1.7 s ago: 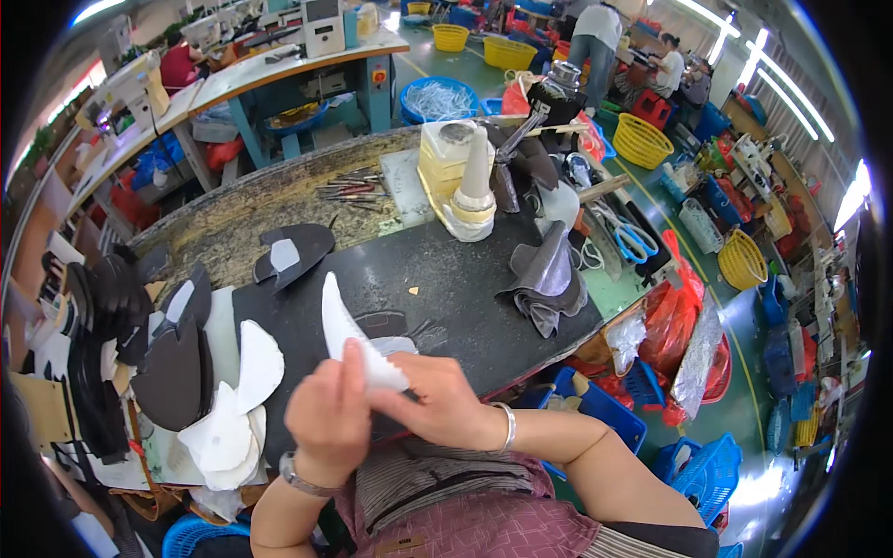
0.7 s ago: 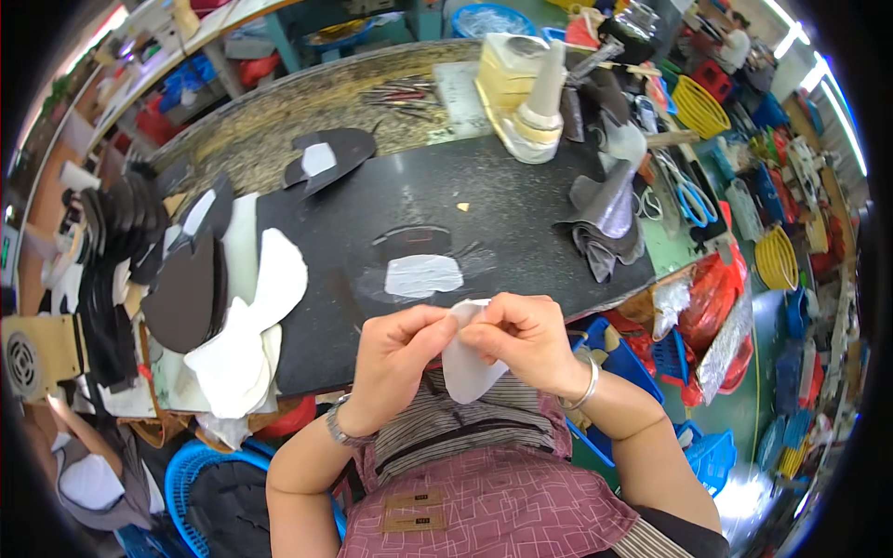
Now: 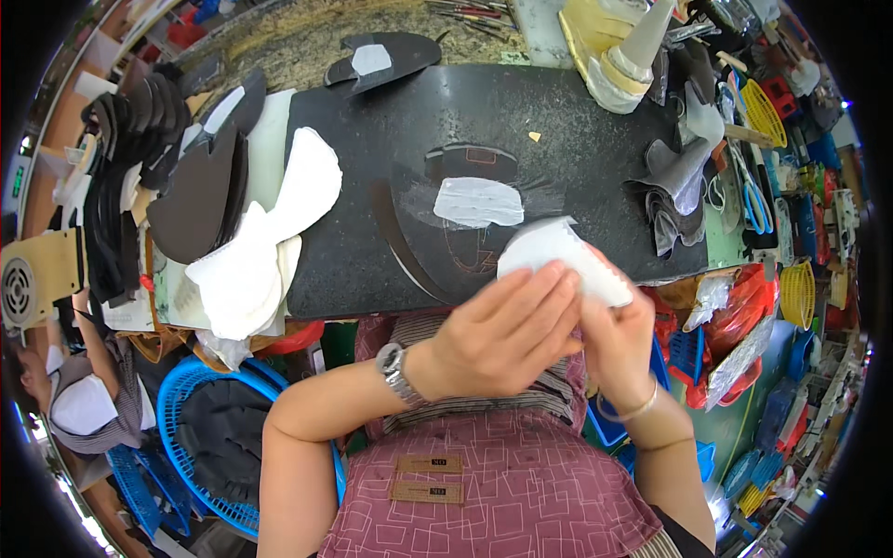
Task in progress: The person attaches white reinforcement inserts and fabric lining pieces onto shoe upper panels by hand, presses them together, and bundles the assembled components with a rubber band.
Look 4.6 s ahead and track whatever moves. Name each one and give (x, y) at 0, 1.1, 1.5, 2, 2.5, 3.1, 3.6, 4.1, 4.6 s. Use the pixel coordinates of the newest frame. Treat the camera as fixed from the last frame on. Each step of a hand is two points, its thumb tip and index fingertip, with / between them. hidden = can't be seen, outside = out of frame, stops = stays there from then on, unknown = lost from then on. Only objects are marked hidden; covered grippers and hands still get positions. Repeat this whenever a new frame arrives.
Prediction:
white crescent reinforcement insert: (561, 255) (520, 182) (487, 255) (503, 248) (456, 251) stops
dark brown fabric lining piece: hidden hidden hidden hidden (677, 182) (621, 182) (637, 258) (563, 349) (533, 361)
left hand: (553, 324)/(551, 279) (489, 350)/(494, 297) (431, 238)/(391, 175) (460, 274)/(466, 204) (508, 336)/(512, 261) (603, 205)/(569, 152) (647, 253)/(632, 216) (601, 313)/(575, 289) (531, 351)/(521, 331)
right hand: (585, 303)/(583, 251) (573, 204)/(566, 202) (541, 239)/(544, 241) (530, 246)/(539, 249) (697, 218)/(698, 207) (671, 148)/(657, 140) (655, 208)/(674, 240) (603, 291)/(599, 228) (559, 347)/(571, 337)

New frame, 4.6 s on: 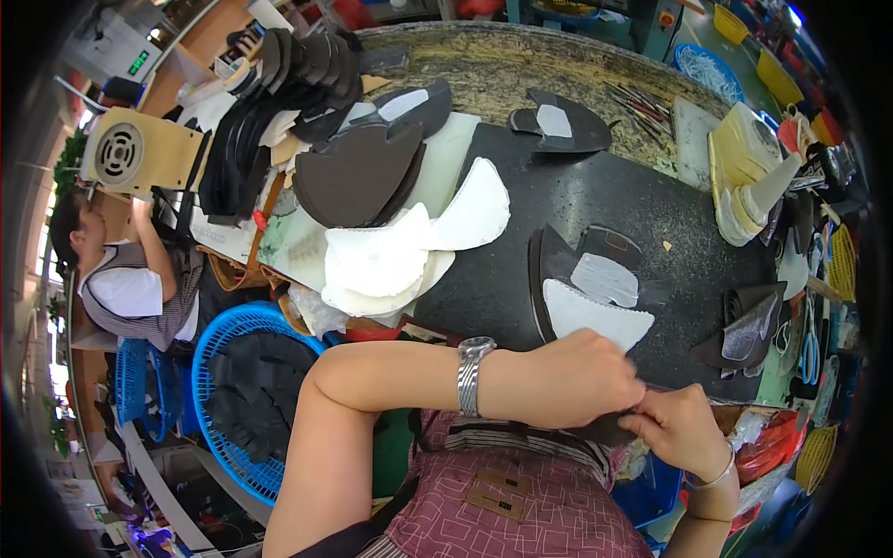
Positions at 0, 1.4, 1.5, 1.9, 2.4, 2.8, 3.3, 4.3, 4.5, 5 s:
dark brown fabric lining piece: (608, 425) (590, 363) (601, 367) (606, 392) (584, 322) (664, 342) (664, 353) (624, 384) (606, 370) (584, 377)
clear plastic backing film: hidden hidden hidden hidden (591, 376) (629, 423) (652, 454) hidden hidden hidden
left hand: (613, 416)/(612, 397) (589, 380)/(606, 347) (588, 390)/(606, 355) (588, 363)/(606, 348) (585, 256)/(577, 258) (692, 293)/(675, 300) (694, 304)/(684, 313) (566, 465)/(584, 441) (491, 370)/(515, 353) (522, 315)/(532, 320)
right hand: (631, 421)/(642, 416) (606, 365)/(603, 378) (596, 372)/(602, 380) (576, 383)/(592, 384) (623, 412)/(639, 409) (668, 455)/(692, 413) (675, 449)/(678, 446) (671, 369)/(638, 342) (663, 361)/(622, 332) (670, 369)/(640, 346)

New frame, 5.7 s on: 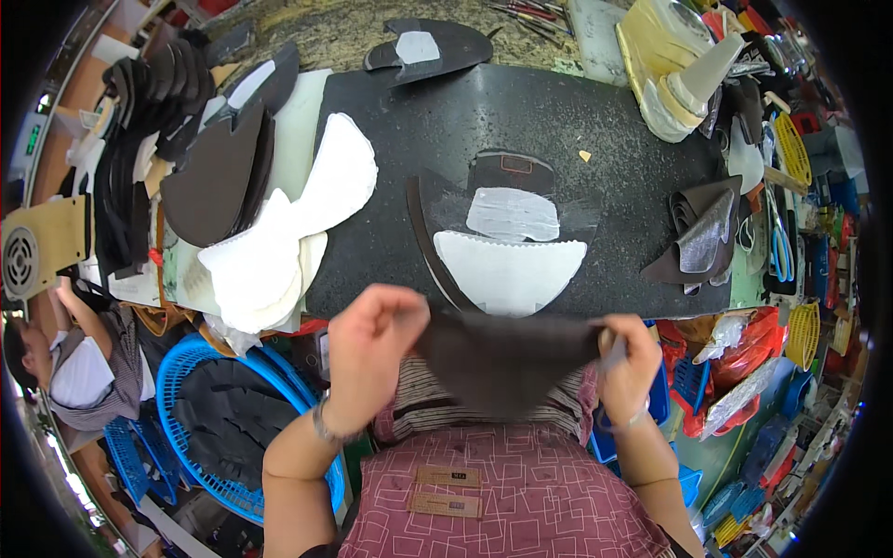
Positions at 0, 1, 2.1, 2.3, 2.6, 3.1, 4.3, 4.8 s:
dark brown fabric lining piece: (505, 363) (514, 238) (503, 241) (503, 241) (503, 241) hidden hidden hidden
dark shoe upper panel with grey patch: (428, 49) (428, 49) (428, 49) (431, 47) (450, 87) (506, 220) stops
white crescent reinforcement insert: (339, 172) (339, 172) (339, 172) (339, 172) (335, 162) (391, 165) (329, 100) (516, 281)
white crescent reinforcement insert: hidden hidden hidden hidden hidden hidden (500, 88) (541, 134)
left hand: (419, 311)/(415, 308) (503, 293)/(524, 271) (487, 243)/(469, 164) (465, 232)/(463, 166) (355, 218)/(354, 200) (382, 245)/(394, 219) (292, 129)/(286, 110) (459, 271)/(391, 172)
right hand: (596, 336)/(601, 331) (564, 240)/(583, 237) (540, 161)/(545, 113) (468, 66)/(466, 49) (479, 142)/(468, 115) (459, 152)/(446, 156) (554, 103)/(551, 84) (587, 248)/(565, 232)

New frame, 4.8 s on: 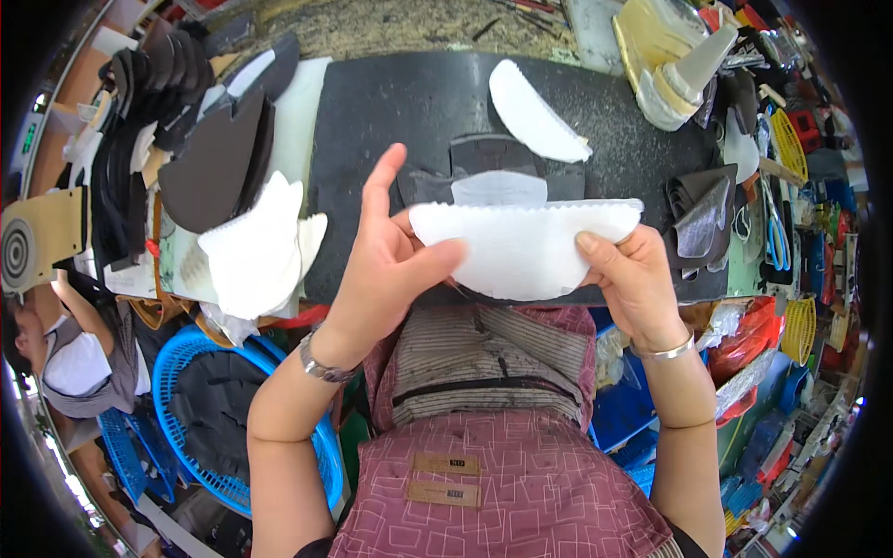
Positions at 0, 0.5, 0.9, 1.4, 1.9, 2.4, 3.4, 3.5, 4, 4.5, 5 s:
white crescent reinforcement insert: (523, 247) (514, 256) (566, 244) stops
dark brown fabric lining piece: hidden hidden (711, 211) (683, 230) (640, 292) (576, 298) (521, 250) (546, 263) (573, 324) (543, 287) (502, 261)
clear plastic backing film: hidden hidden hidden hidden hidden hidden (601, 329) (625, 345) hidden hidden hidden
left hand: (463, 247)/(395, 153) (455, 258)/(435, 179) (496, 345)/(525, 263) (660, 253)/(661, 195) (618, 241)/(630, 196) (533, 324)/(537, 287) (485, 160)/(483, 170) (522, 172)/(515, 179) (483, 445)/(491, 407) (461, 275)/(474, 255) (415, 232)/(419, 240)
right hand: (589, 227)/(566, 213) (551, 243)/(551, 243) (615, 225)/(632, 226) (680, 262)/(679, 242) (676, 328)/(657, 321) (542, 300)/(553, 319) (646, 362)/(654, 359) (647, 371)/(652, 364) (644, 301)/(578, 281) (619, 291)/(593, 276) (587, 267)/(585, 265)

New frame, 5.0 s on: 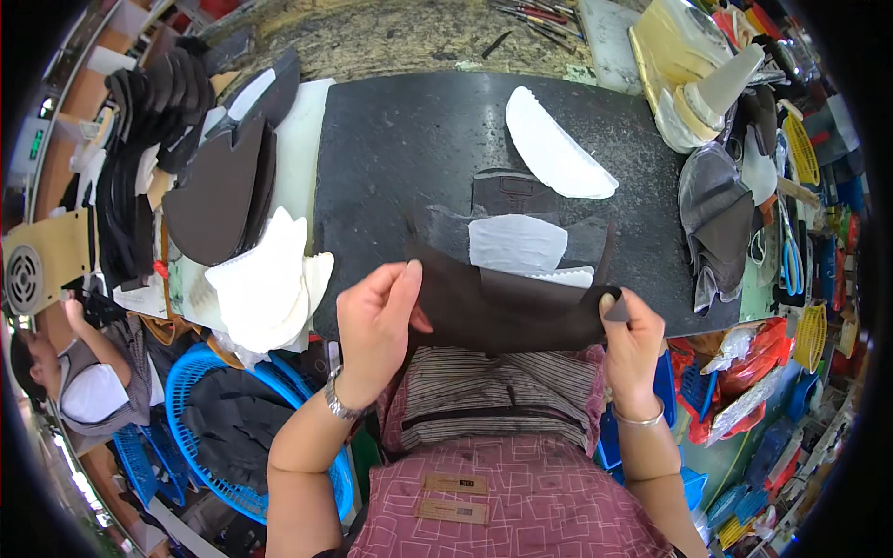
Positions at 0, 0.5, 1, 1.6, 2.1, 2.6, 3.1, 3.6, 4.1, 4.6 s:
white crescent reinforcement insert: (555, 148) (555, 148) (555, 148) (555, 148) (540, 139) (589, 104) (568, 273) (544, 303) (596, 333) (627, 391)
dark brown fabric lining piece: (509, 307) (512, 277) (511, 259) (514, 266) (514, 266) (514, 266) hidden hidden hidden hidden
dark shoe upper panel with grey patch: (258, 93) (258, 93) (258, 93) (258, 93) (258, 93) (268, 71) (519, 243) stops
left hand: (421, 274)/(425, 281) (426, 232)/(416, 239) (525, 323)/(544, 298) (539, 303)/(566, 234) (527, 310)/(534, 233) (266, 81)/(271, 80) (486, 308)/(502, 277) (469, 262)/(497, 275) (549, 351)/(551, 337) (576, 399)/(609, 336)
right hand: (596, 305)/(594, 301) (579, 251)/(580, 254) (594, 254)/(608, 229) (566, 295)/(554, 264) (587, 189)/(574, 153) (647, 129)/(635, 114) (613, 317)/(605, 311) (565, 362)/(559, 350) (564, 358)/(569, 332) (603, 351)/(598, 352)

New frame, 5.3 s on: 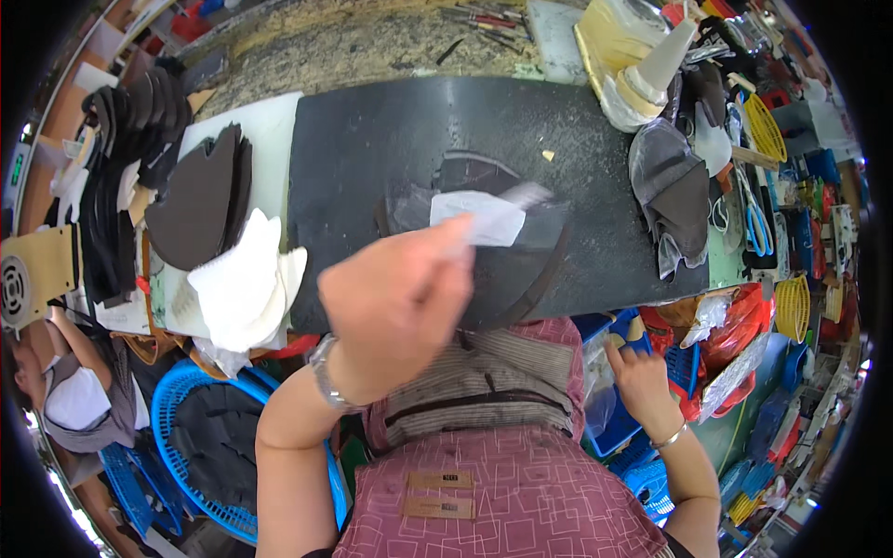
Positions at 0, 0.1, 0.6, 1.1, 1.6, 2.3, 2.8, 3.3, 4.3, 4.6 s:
white crescent reinforcement insert: (509, 204) (536, 276) (468, 278) (468, 265) stops
dark brown fabric lining piece: hidden hidden hidden hidden (678, 207) (606, 279) (573, 299) (536, 262) (516, 290) (476, 249)
clear plastic backing film: hidden hidden hidden hidden hidden hidden hidden hidden (497, 331) (604, 361)
left hand: (466, 256)/(470, 237) (531, 319)/(534, 286) (420, 258)/(368, 191) (473, 334)/(489, 257) (517, 326)/(532, 258) (571, 277)/(602, 254) (536, 374)/(536, 286) (504, 310)/(515, 272) (486, 286)/(494, 286) (419, 182)/(416, 194)
right hand: (612, 370)/(609, 341) (588, 375)/(590, 327) (533, 258)/(526, 257) (518, 256)/(532, 258) (681, 201)/(684, 195) (648, 306)/(616, 330) (557, 307)/(555, 321) (537, 266)/(528, 289) (504, 348)/(511, 345) (623, 355)/(625, 358)

